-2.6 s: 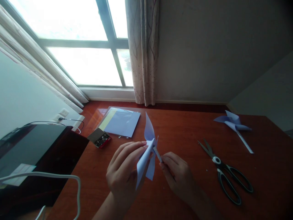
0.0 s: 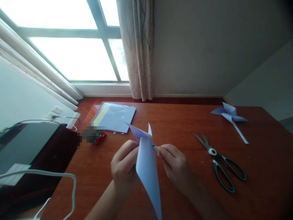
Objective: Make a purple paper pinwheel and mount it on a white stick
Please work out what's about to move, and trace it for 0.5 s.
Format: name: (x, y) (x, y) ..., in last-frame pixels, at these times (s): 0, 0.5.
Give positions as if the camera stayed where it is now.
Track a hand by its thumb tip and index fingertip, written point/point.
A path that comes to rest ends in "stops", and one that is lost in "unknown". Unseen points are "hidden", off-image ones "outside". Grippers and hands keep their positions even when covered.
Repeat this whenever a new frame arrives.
purple pinwheel paper: (146, 150) (153, 154)
white stick: (156, 149) (162, 156)
left hand: (147, 152)/(146, 165) (148, 161)/(157, 160)

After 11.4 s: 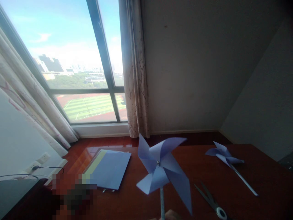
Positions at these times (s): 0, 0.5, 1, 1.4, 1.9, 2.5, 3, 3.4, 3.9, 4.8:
white stick: hidden hidden (164, 195) (161, 195) (160, 196) (158, 196) (156, 196) (156, 197) (154, 200) (159, 193)

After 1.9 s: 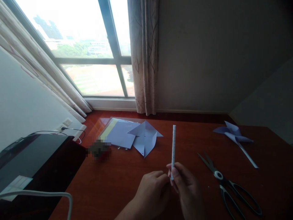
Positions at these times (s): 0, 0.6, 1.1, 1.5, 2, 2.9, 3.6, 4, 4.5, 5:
purple pinwheel paper: (145, 136) (145, 136) (145, 136) (145, 136) (145, 136) (145, 136) (145, 136) (151, 136) (175, 150) (164, 168)
white stick: (174, 153) (169, 154) (167, 154) (167, 154) (169, 156) (170, 152) (176, 177) (182, 184) stops
small metal pin: hidden hidden hidden hidden (127, 149) hidden (152, 163) (151, 156) (166, 161) (159, 163)
left hand: (167, 186)/(170, 189) (167, 185)/(170, 188) (166, 183)/(170, 184) (165, 183)/(169, 186) (128, 150)/(128, 151) (120, 150)/(119, 153) (153, 165)/(151, 163) (150, 160)/(152, 157) (166, 164)/(167, 161) (158, 165)/(160, 161)
right hand: (172, 168)/(167, 167) (168, 168)/(164, 166) (167, 169)/(163, 166) (167, 169)/(163, 165) (168, 165)/(166, 160) (172, 165)/(170, 163) (165, 155)/(168, 156) (161, 134)/(163, 138) (189, 151)/(188, 155) (178, 160)/(176, 164)

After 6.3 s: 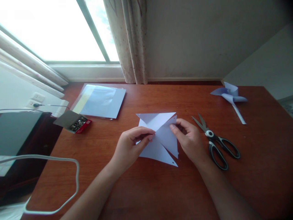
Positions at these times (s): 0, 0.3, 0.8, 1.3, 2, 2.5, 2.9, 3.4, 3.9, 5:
purple pinwheel paper: (155, 134) (155, 135) (155, 135) (154, 136) (154, 136) (155, 136) (154, 133) (148, 133) (147, 127) (144, 129)
left hand: (153, 138)/(155, 135) (153, 138)/(152, 137) (152, 138)/(153, 138) (151, 138)/(152, 139) (150, 138)/(153, 140) (150, 137)/(153, 138) (148, 135)/(152, 136) (147, 133)/(147, 133) (131, 119)/(147, 121) unknown
right hand: (170, 125)/(168, 129) (171, 125)/(169, 129) (169, 125)/(167, 125) (169, 125)/(167, 125) (169, 127)/(167, 126) (168, 129)/(167, 128) (170, 128)/(169, 131) (164, 141)/(161, 142) (159, 147)/(153, 146) (161, 143)/(155, 143)

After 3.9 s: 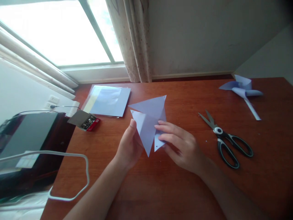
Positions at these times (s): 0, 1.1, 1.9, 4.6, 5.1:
purple pinwheel paper: (152, 123) (149, 126) (156, 129) hidden (163, 137)
right hand: (165, 143)/(158, 142) (166, 140)/(160, 140) (172, 133)/(164, 131) unknown

